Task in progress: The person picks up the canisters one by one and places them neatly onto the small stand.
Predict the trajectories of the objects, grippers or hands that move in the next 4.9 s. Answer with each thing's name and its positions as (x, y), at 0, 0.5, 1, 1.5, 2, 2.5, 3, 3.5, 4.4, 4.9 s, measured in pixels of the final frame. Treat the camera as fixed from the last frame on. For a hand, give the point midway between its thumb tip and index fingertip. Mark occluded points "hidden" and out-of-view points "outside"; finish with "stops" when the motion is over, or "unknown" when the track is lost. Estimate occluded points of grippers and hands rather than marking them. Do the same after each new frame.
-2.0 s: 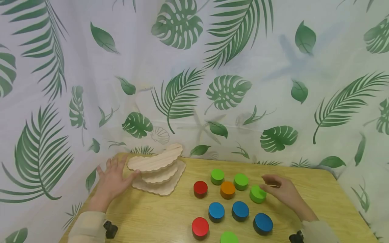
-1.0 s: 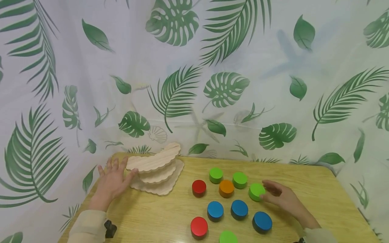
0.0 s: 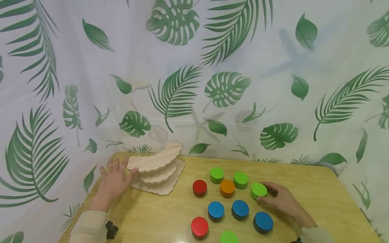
green round canister: (258, 192) (254, 183) (233, 172) (206, 166) (180, 158) (168, 154) (156, 154) (145, 154) (137, 157) (136, 157)
right hand: (258, 184) (253, 175) (234, 166) (209, 162) (185, 155) (174, 152) (162, 152) (153, 151) (145, 154) (144, 154)

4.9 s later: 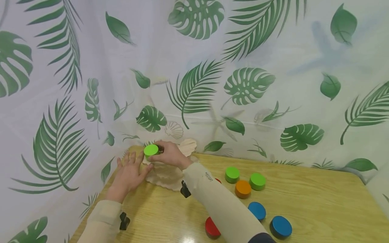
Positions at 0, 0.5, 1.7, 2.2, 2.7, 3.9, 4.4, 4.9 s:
right hand: (159, 150) (161, 149) (212, 151) (235, 155) (255, 161) (262, 174) (260, 175) (258, 176)

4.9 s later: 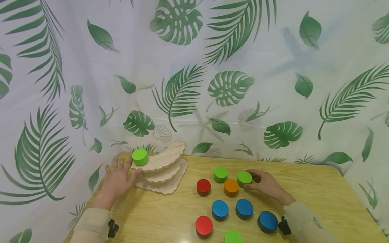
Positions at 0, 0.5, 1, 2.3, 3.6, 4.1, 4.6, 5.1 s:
green round canister: (244, 179) (244, 179) (245, 174) (196, 157) (161, 156) (158, 155) (156, 156) (154, 156)
right hand: (246, 173) (246, 172) (246, 167) (202, 153) (169, 153) (167, 153) (164, 153) (162, 152)

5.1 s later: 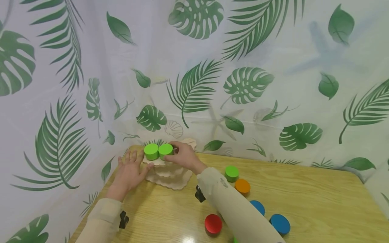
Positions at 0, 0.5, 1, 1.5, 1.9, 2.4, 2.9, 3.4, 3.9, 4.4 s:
right hand: (174, 149) (176, 148) (192, 148) (225, 157) (249, 165) (271, 185) (279, 203) (281, 212) stops

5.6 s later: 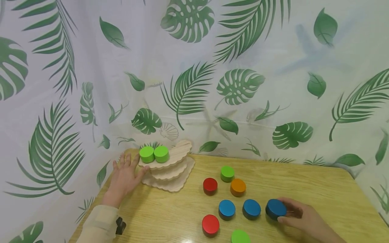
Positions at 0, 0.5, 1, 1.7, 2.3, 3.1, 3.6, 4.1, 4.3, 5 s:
blue round canister: (276, 209) (250, 180) (218, 162) (198, 153) (185, 153) (178, 151) stops
right hand: (276, 199) (252, 173) (221, 159) (203, 151) (190, 151) (184, 149) (184, 148) (183, 148) (183, 148) (195, 146)

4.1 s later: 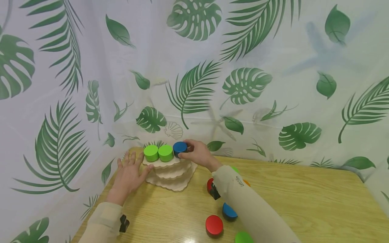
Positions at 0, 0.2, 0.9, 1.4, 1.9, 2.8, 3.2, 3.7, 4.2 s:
right hand: (187, 147) (187, 147) (199, 145) (223, 156) (244, 172) (260, 194) (260, 198) (259, 200) (258, 202)

